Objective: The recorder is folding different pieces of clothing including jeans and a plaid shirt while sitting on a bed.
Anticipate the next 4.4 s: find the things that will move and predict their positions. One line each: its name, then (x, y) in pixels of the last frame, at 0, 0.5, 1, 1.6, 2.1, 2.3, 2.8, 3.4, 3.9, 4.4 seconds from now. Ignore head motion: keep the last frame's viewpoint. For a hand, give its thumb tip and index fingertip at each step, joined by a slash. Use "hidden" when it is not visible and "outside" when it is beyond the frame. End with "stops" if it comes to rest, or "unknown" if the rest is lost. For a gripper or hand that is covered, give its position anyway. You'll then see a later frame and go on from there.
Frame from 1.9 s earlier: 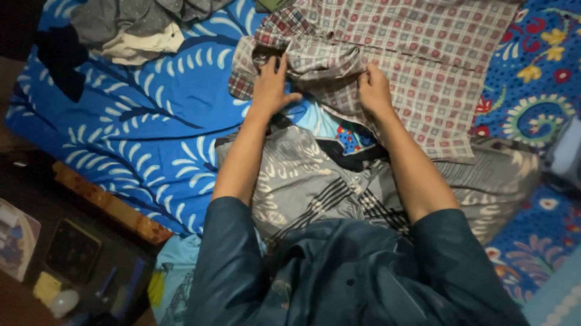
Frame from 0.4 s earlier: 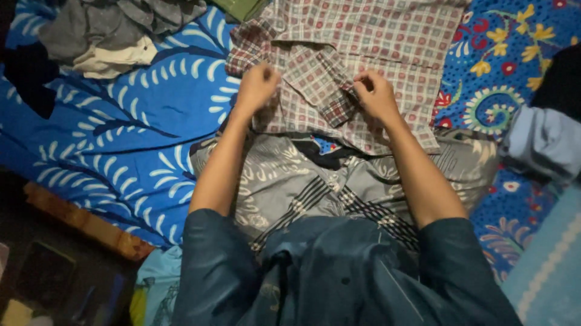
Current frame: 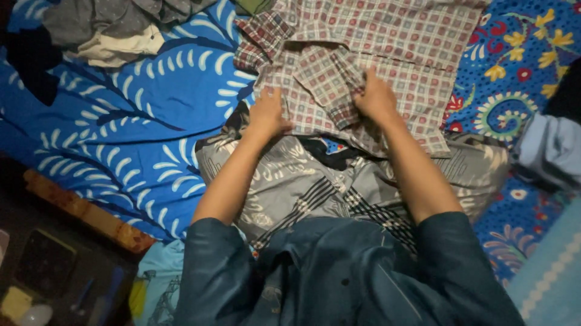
plaid shirt: (368, 68) (369, 74) (360, 60) (358, 59) (359, 60) (359, 66) (366, 67) (363, 83) (369, 70) (367, 54)
left hand: (291, 125)/(278, 91) (277, 113)/(281, 97) (289, 89)/(273, 82) (268, 82)/(262, 90) (273, 75)/(269, 72) (273, 72)/(266, 65) (281, 111)/(253, 91) (262, 150)/(261, 125) (267, 149)/(265, 135) (318, 28)/(317, 11)

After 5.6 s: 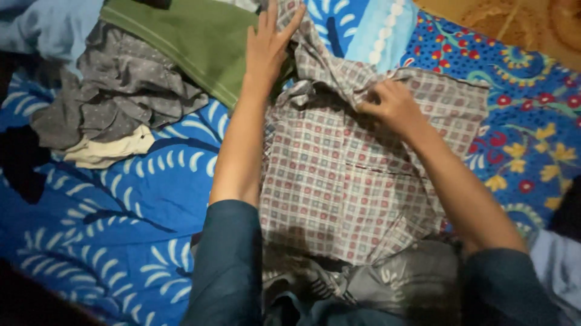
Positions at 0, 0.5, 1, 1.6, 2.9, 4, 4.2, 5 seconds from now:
plaid shirt: (359, 158) (362, 160) (354, 160) (358, 162) (371, 161) (363, 175) (362, 171) (365, 167)
right hand: (371, 113)/(360, 108) (332, 127)/(333, 121) (310, 85)/(309, 66) (373, 129)/(356, 126) (358, 178)/(362, 175) (406, 229)/(392, 219) (416, 247)/(410, 228) (454, 228)/(451, 225)

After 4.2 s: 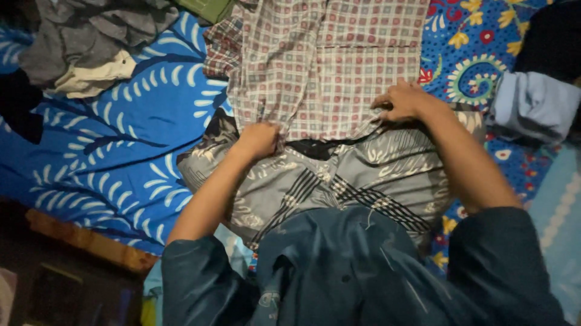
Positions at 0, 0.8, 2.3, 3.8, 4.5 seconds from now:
plaid shirt: (327, 59) (328, 52) (341, 48) (327, 42) (327, 42)
left hand: (278, 140)/(273, 135) (280, 128)/(275, 114) (261, 6)/outside (276, 33)/outside (281, 38)/outside
right hand: (380, 119)/(375, 105) (412, 87)/(409, 87) outside outside (362, 9)/outside

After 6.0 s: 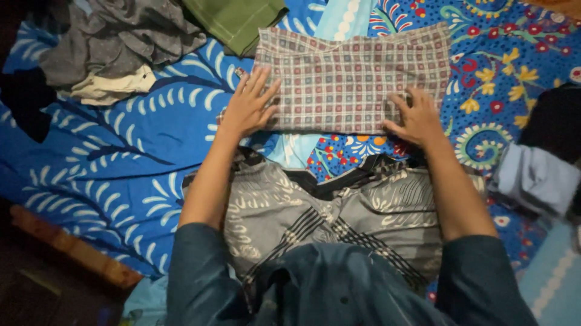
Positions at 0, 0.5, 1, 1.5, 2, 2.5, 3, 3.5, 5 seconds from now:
plaid shirt: (345, 86) (345, 86) (345, 86) (348, 81) (347, 94) (339, 111) (332, 111) (326, 111) (326, 111)
left hand: (274, 106)/(277, 78) (282, 68)/(272, 35) (274, 81)/(259, 42) (259, 121)/(270, 106) (249, 128)/(256, 123) (237, 104)/(242, 99) (234, 97)/(242, 89) (262, 85)/(260, 61) (247, 103)/(238, 88)
right hand: (384, 123)/(391, 95) (367, 62)/(379, 35) (381, 88)/(394, 50) (417, 132)/(412, 116) (424, 137)/(421, 127) (436, 96)/(435, 90) (412, 85)/(417, 80) (382, 73)/(380, 57) (394, 94)/(406, 71)

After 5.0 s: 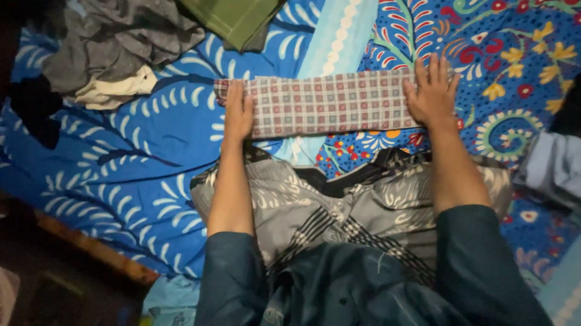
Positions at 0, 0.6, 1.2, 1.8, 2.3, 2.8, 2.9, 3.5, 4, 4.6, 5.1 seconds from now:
plaid shirt: (331, 105) (344, 105) (350, 105) (356, 103) (359, 103) (357, 102) (357, 102) (353, 105) (364, 103) (376, 96) (388, 91)
left hand: (247, 97)/(238, 81) (248, 103)/(234, 109) (264, 103)/(250, 95) (297, 109)/(293, 97) (302, 123)/(291, 96) (283, 105)/(273, 105) (284, 108)/(277, 111) (305, 111)/(277, 101) (323, 100)/(301, 88) (335, 108)/(330, 74) (361, 109)/(356, 67)
right hand: (405, 84)/(419, 59) (271, 105)/(273, 79) (289, 98)/(286, 81) (329, 80)/(323, 69) (305, 96)/(302, 84) (291, 104)/(297, 83) (289, 106)/(292, 87) (306, 110)/(304, 101) (324, 94)/(325, 87) (357, 83)/(378, 71) (359, 87)/(363, 66)

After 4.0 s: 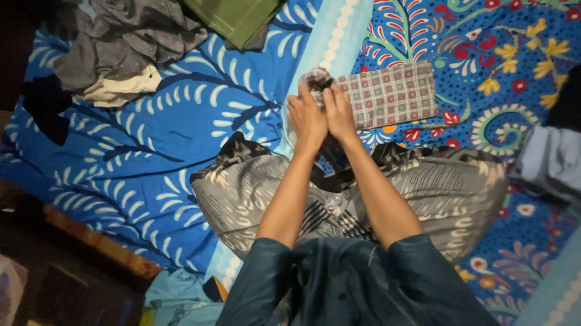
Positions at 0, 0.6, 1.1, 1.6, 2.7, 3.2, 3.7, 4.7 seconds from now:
plaid shirt: (368, 100) (380, 92) (392, 87) (378, 98) (359, 107) (358, 111) (356, 104) (415, 74)
left hand: (326, 97)/(303, 86) (338, 105)/(333, 70) (365, 106)/(359, 63) (325, 101)/(317, 98) (353, 76)/(351, 65) (355, 90)/(337, 77) (365, 107)/(358, 94) (429, 77)/(420, 54)
right hand: (327, 91)/(328, 84) (361, 79)/(382, 66) (363, 83)/(366, 61) (367, 87)/(369, 69) (376, 98)/(382, 85) (376, 106)/(386, 91) (376, 104)/(388, 89) (443, 73)/(440, 63)

